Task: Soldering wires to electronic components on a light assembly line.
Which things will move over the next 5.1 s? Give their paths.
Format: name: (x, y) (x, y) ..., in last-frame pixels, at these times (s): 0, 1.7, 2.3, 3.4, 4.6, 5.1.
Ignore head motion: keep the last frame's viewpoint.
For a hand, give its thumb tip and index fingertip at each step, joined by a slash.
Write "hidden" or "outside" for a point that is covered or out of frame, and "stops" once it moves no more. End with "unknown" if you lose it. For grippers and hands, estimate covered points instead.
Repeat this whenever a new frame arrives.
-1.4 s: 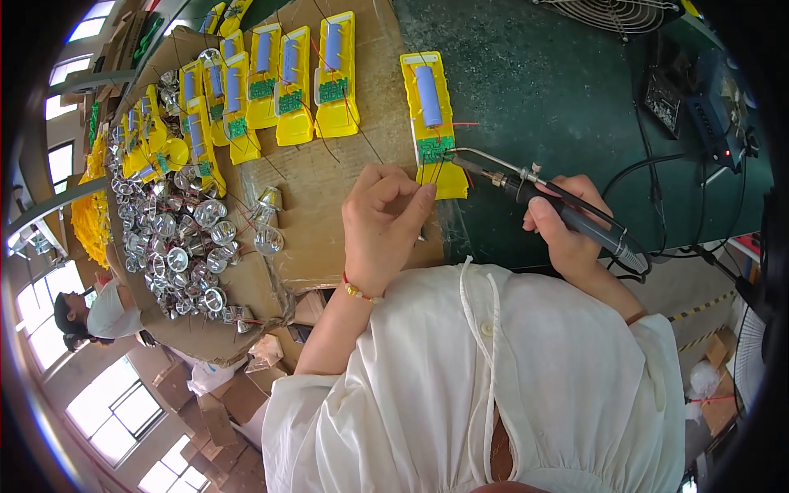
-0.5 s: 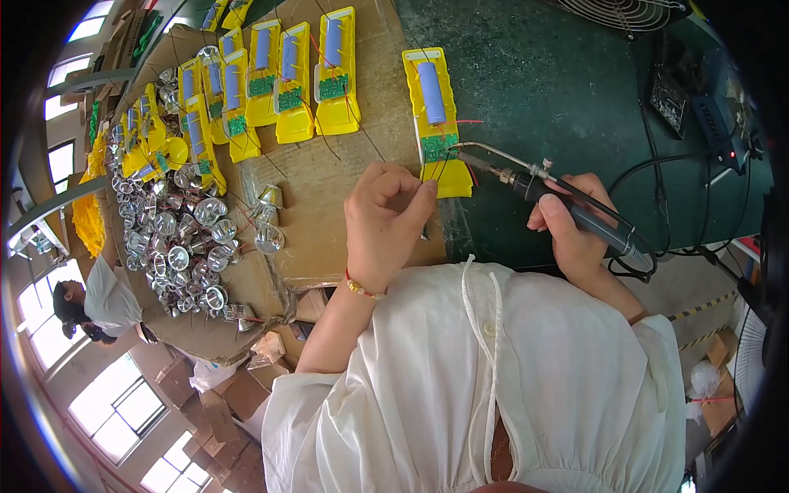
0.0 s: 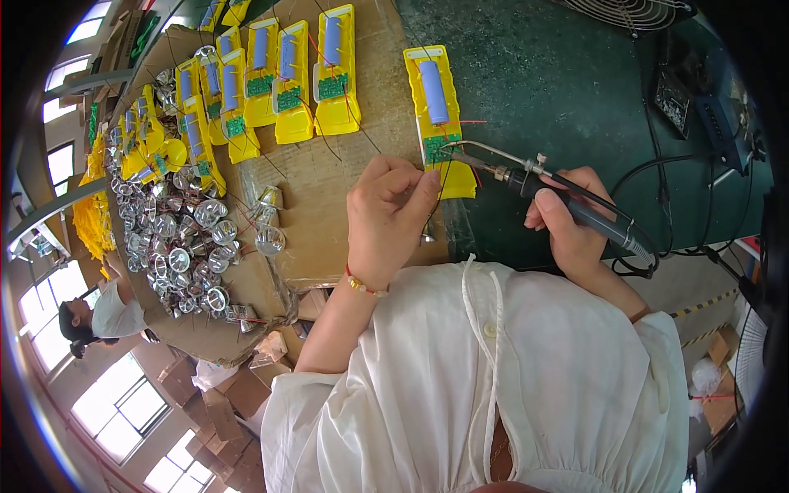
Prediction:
soldering iron with solder feed tube: (562, 201) (566, 206) (595, 180) (591, 165) (525, 185) (492, 171)
yellow lamp housing with battery: (439, 122) (439, 122) (440, 112) outside stops
silver reflector cup with wires: (428, 233) (424, 232) (438, 226) outside stops
silver reflector cup with wires: hidden hidden hidden (250, 203) (355, 218) hidden
left hand: (434, 175)/(429, 181) (432, 175)/(426, 182) (428, 165)/(423, 174) (271, 173)/(250, 172) (351, 176)/(354, 177) (375, 154)/(372, 158)
right hand: (540, 191)/(546, 182) (546, 196)/(551, 184) (586, 173)/(591, 164) (585, 160)/(585, 151) (507, 181)/(516, 167) (463, 165)/(478, 155)

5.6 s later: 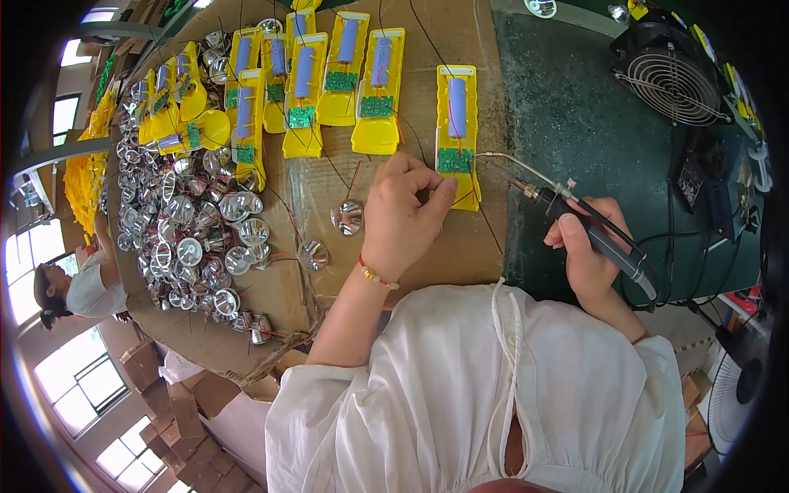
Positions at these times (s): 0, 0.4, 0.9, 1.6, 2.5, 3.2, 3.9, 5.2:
soldering iron with solder feed tube: (579, 224) (567, 223) (576, 221) (564, 220) (565, 219) (581, 210) (618, 215) (628, 204)
yellow lamp housing with battery: (457, 138) (457, 138) (457, 138) (457, 138) (457, 138) (457, 138) (510, 55) outside
silver reflector cup with wires: hidden hidden hidden hidden (433, 232) (430, 233) (512, 131) outside
left hand: (451, 183)/(443, 186) (451, 181)/(443, 184) (452, 180)/(443, 186) (451, 184)/(443, 186) (440, 188)/(433, 189) (440, 181)/(433, 186) (462, 101)/(456, 107) (384, 191)/(362, 202)
right hand: (563, 217)/(570, 204) (546, 217)/(555, 207) (560, 215)/(567, 200) (542, 212)/(551, 200) (547, 211)/(554, 199) (566, 197)/(569, 191) (598, 199)/(602, 197) (613, 188)/(614, 183)

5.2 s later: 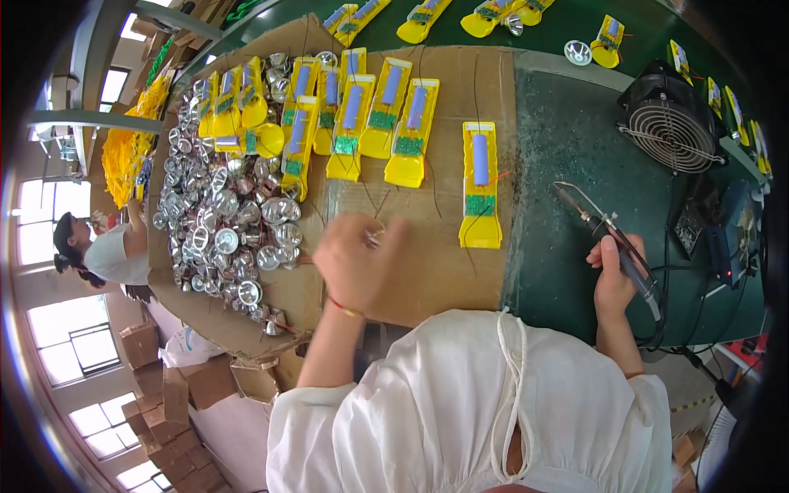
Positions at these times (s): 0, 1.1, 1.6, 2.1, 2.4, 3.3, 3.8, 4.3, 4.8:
soldering iron with solder feed tube: (620, 250) (566, 271) (567, 268) (564, 262) (583, 264) (600, 269) (602, 259) (612, 255) (573, 273)
yellow lamp housing with battery: (489, 15) (489, 15) (489, 15) (489, 15) (489, 15) (489, 15) (495, 79) (477, 184) (477, 184)
silver reflector cup with wires: (372, 237) hidden hidden hidden hidden (579, 42) stops
left hand: (404, 221)/(384, 227) (468, 224)/(462, 226) (468, 223)/(462, 228) (468, 223)/(463, 229) (466, 222)/(460, 228) outside (467, 95)/(474, 90) (341, 230)/(327, 233) (446, 214)/(442, 216)
right hand: (607, 234)/(609, 230) (545, 261)/(554, 255) (547, 258)/(555, 250) (543, 251)/(551, 246) (570, 251)/(575, 244) (575, 251)/(583, 249) (585, 247)/(591, 245) (603, 241)/(603, 239) (556, 262)/(565, 254)

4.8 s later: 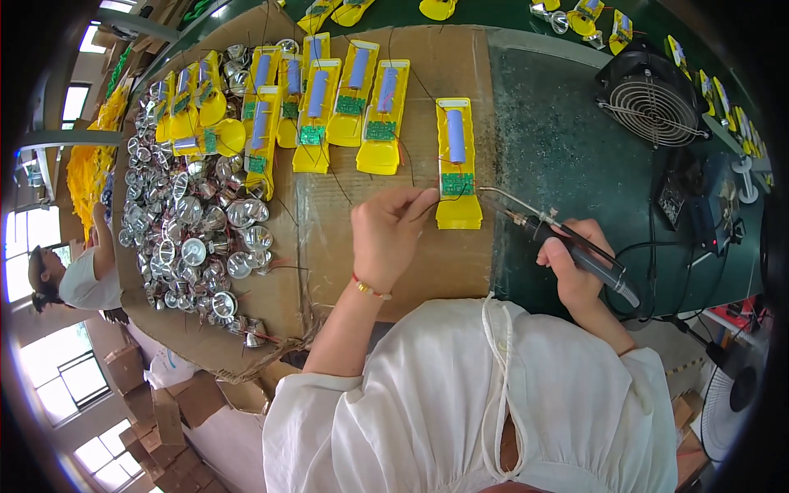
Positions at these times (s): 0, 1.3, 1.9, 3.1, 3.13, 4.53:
soldering iron with solder feed tube: (567, 249) (552, 235) (550, 233) (557, 243) (557, 243) (592, 241)
left hand: (427, 197)/(423, 200) (443, 204)/(439, 211) (443, 204)/(439, 210) (454, 206)/(448, 205) (453, 206)/(448, 205) outside
right hand: (549, 238)/(557, 230) (532, 224)/(538, 217) (527, 225)/(536, 217) (536, 234)/(545, 226) (536, 234)/(544, 226) (567, 222)/(574, 218)

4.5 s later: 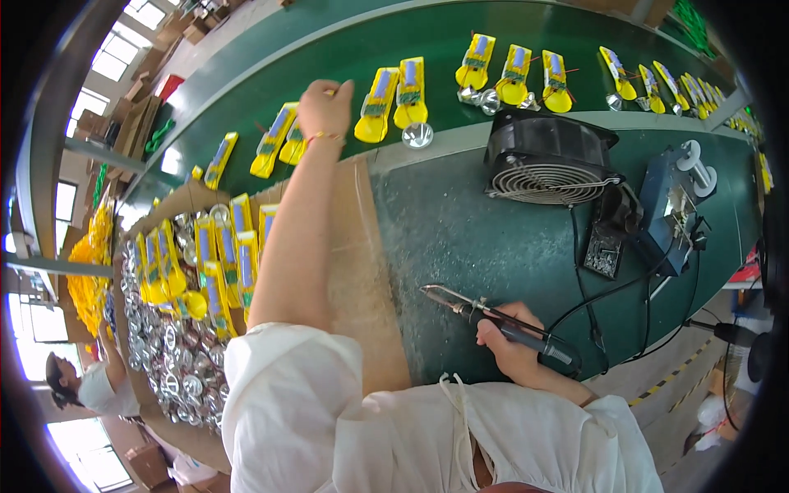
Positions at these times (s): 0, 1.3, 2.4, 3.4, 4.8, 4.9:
soldering iron with solder feed tube: (512, 330) (513, 336) (453, 364) (460, 356) (507, 342) (518, 332)
yellow lamp housing with battery: (376, 104) (376, 104) (376, 104) (376, 104) (376, 104) (357, 287)
left hand: (356, 88)/(344, 95) (293, 365)/(273, 359) (348, 332)/(345, 331) (351, 328)/(348, 329) (347, 324)/(341, 331) (347, 330)/(338, 332)
right hand: (479, 322)/(488, 313) (491, 328)/(496, 321) (422, 360)/(431, 349) (430, 347)/(438, 339) (476, 330)/(488, 315) (497, 318)/(507, 308)

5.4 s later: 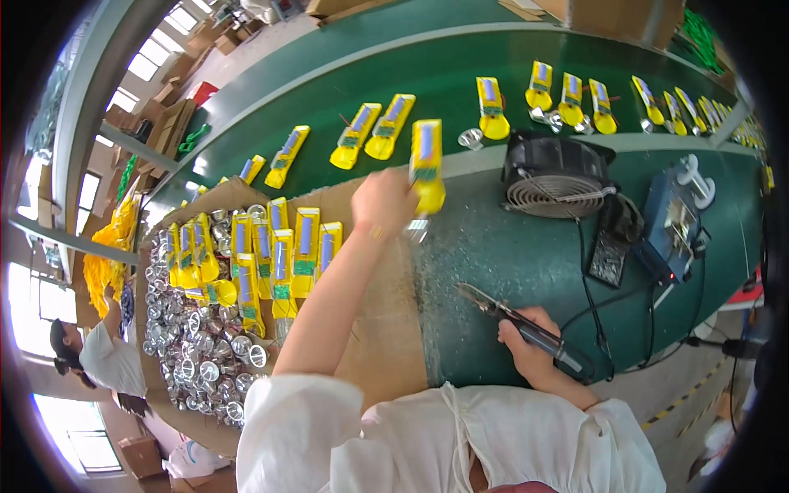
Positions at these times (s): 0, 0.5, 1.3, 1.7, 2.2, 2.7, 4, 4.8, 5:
soldering iron with solder feed tube: (533, 333) (525, 328) (530, 322) (472, 358) (464, 350) (462, 350) (463, 356) (506, 342) (523, 335)
yellow lamp housing with battery: (427, 166) (446, 133) stops
yellow lamp housing with battery: (391, 126) (389, 137) (390, 299) stops
silver reflector cup with wires: (417, 229) (426, 160) stops
silver reflector cup with wires: (256, 356) (256, 356) (255, 355) (360, 375) (375, 373) (375, 374) hidden (372, 371) (376, 368)
left hand: (405, 193)/(400, 198) (398, 154)/(393, 125) (272, 356)/(266, 349) (358, 346)/(358, 343) (374, 332)/(371, 335) (374, 334)/(371, 337) (383, 334)/(381, 334) (370, 338)/(364, 335) (376, 329)/(372, 329)
right hand: (501, 322)/(509, 317) (502, 322)/(511, 315) (513, 314)/(517, 307) (455, 355)/(463, 343) (438, 344)/(447, 338) (441, 349)/(450, 339) (443, 352)/(451, 345) (488, 335)/(495, 328) (501, 328)/(507, 323)

